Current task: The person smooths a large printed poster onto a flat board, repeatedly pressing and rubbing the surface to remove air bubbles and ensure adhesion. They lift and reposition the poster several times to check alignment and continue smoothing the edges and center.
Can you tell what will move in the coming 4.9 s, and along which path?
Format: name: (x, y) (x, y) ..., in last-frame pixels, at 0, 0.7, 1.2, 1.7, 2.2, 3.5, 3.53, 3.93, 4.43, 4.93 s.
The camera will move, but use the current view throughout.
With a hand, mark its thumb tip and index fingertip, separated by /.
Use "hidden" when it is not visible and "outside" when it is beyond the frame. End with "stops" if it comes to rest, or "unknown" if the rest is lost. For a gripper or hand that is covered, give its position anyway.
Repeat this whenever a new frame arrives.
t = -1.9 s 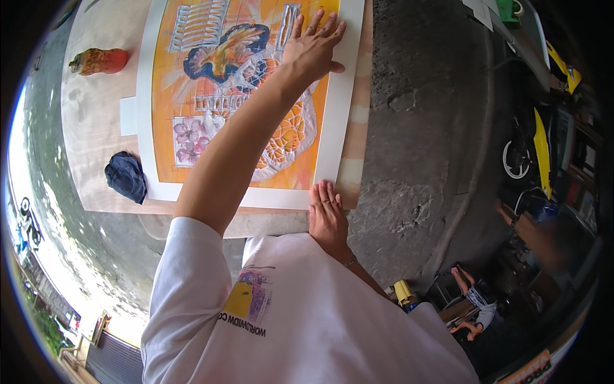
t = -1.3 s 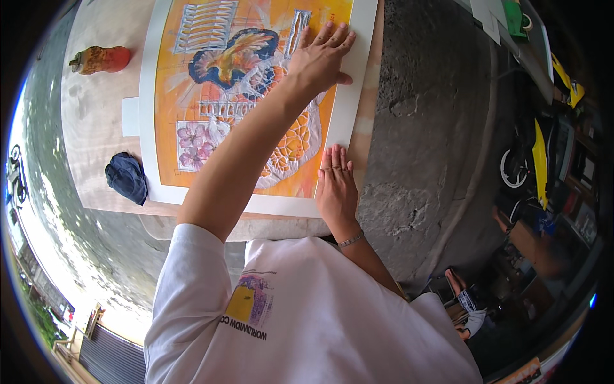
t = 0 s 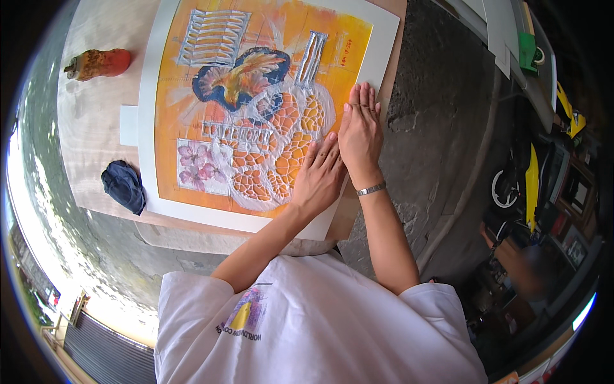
left hand: (343, 171)/(344, 144) (364, 121)/(364, 92) (371, 117)/(369, 84) (370, 117)/(370, 82) (369, 117)/(366, 79) (350, 162)/(355, 135) (348, 164)/(353, 137) (331, 202)/(337, 178) (322, 233)/(327, 211) (281, 233)/(282, 211)
right hand: (348, 105)/(358, 86) (363, 55)/(370, 40) (373, 36)/(379, 24) (378, 42)/(383, 28) (375, 25)/(414, 17) (362, 40)/(410, 41) (359, 41)/(408, 42) (350, 80)/(400, 75) (345, 116)/(395, 110) (325, 178)/(373, 165)

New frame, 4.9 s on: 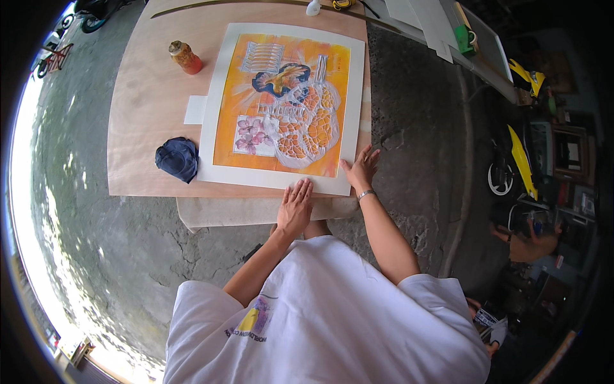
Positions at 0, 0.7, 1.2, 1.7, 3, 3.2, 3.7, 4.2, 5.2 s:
left hand: (311, 204)/(311, 182) (255, 184)/(245, 168) (225, 178)/(212, 166) (226, 147)/(218, 133) (241, 61)/(237, 53) (244, 50)/(240, 43) (250, 42)/(249, 33) (249, 43)/(248, 34) (245, 42)/(245, 34)
right hand: (339, 160)/(372, 143) (305, 202)/(304, 180) (269, 199)/(259, 180) (259, 205)/(253, 182) (254, 209)/(251, 187) (252, 189)/(250, 168) (255, 42)/(257, 31) (292, 48)/(292, 38) (347, 58)/(349, 49)

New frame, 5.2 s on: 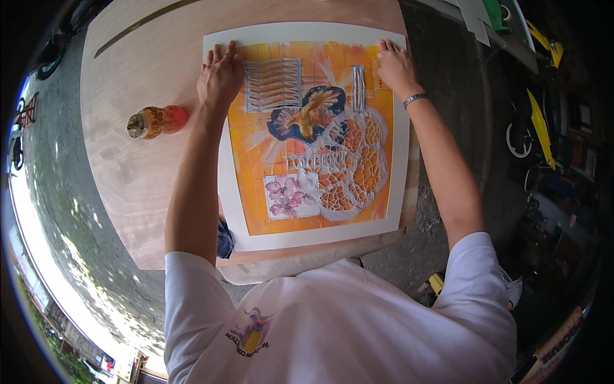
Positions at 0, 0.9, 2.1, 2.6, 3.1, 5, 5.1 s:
left hand: (237, 56)/(231, 41) (237, 73)/(219, 61) (258, 221)/(237, 204) (299, 234)/(286, 217) (299, 234)/(295, 215) (242, 143)/(222, 128) (240, 137)/(221, 122)
right hand: (381, 55)/(380, 41) (396, 95)/(397, 78) (379, 209)/(384, 192) (341, 222)/(344, 205) (322, 228)/(317, 210) (388, 142)/(390, 125) (388, 136)/(390, 119)

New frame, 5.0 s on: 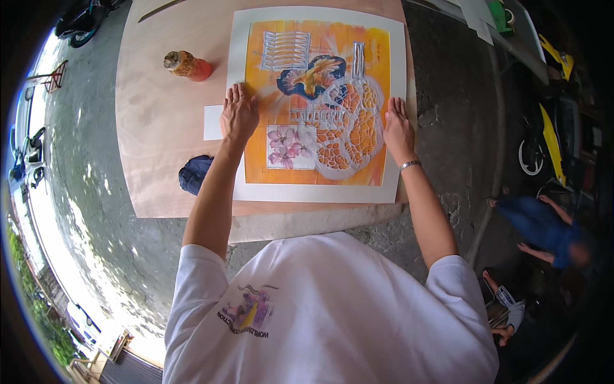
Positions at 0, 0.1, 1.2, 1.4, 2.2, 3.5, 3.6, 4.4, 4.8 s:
left hand: (255, 99)/(240, 86) (254, 93)/(240, 80) (259, 27)/(245, 20) (262, 25)/(249, 17) (312, 28)/(311, 15) (251, 49)/(244, 35) (253, 56)/(245, 42) (250, 124)/(240, 109) (253, 167)/(241, 151)
right hand: (389, 114)/(391, 100) (389, 108)/(392, 94) (392, 39)/(392, 29) (381, 36)/(382, 25) (321, 32)/(316, 17) (395, 57)/(396, 43) (394, 64)/(396, 49) (388, 136)/(391, 119) (382, 179)/(385, 162)

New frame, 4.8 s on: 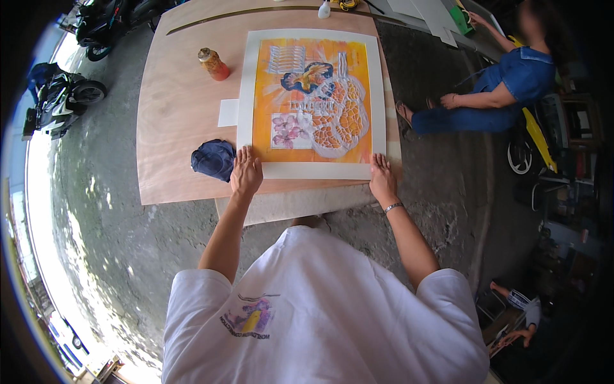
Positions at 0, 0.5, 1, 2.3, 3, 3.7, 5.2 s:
left hand: (257, 158)/(247, 147) (278, 180)/(263, 166) (314, 182)/(313, 163) (252, 137)/(243, 127) (263, 96)/(251, 87) (267, 60)/(255, 54) (258, 126)/(250, 117)
right hand: (373, 168)/(374, 154) (362, 181)/(364, 164) (322, 180)/(318, 163) (377, 144)/(376, 127) (376, 103)/(374, 91) (375, 71)/(372, 60) (374, 144)/(373, 130)

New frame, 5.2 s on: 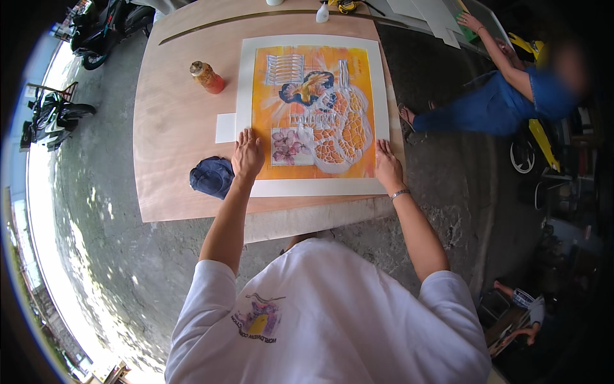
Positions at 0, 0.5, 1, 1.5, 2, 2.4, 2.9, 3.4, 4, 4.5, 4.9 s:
left hand: (258, 140)/(249, 130) (261, 181)/(249, 170) (308, 198)/(304, 179) (259, 194)/(247, 179) (251, 166)/(239, 154) (252, 113)/(241, 103) (254, 57)/(246, 53) (277, 51)/(271, 44) (294, 56)/(296, 45) (285, 57)/(285, 47) (297, 56)/(300, 46)
right hand: (378, 155)/(377, 141) (376, 190)/(377, 174) (329, 198)/(325, 180) (375, 194)/(375, 178) (381, 164)/(383, 149) (380, 114)/(381, 102) (379, 62)/(378, 52) (347, 56)/(344, 46) (333, 56)/(324, 46) (332, 56)/(328, 46) (321, 54)/(314, 46)

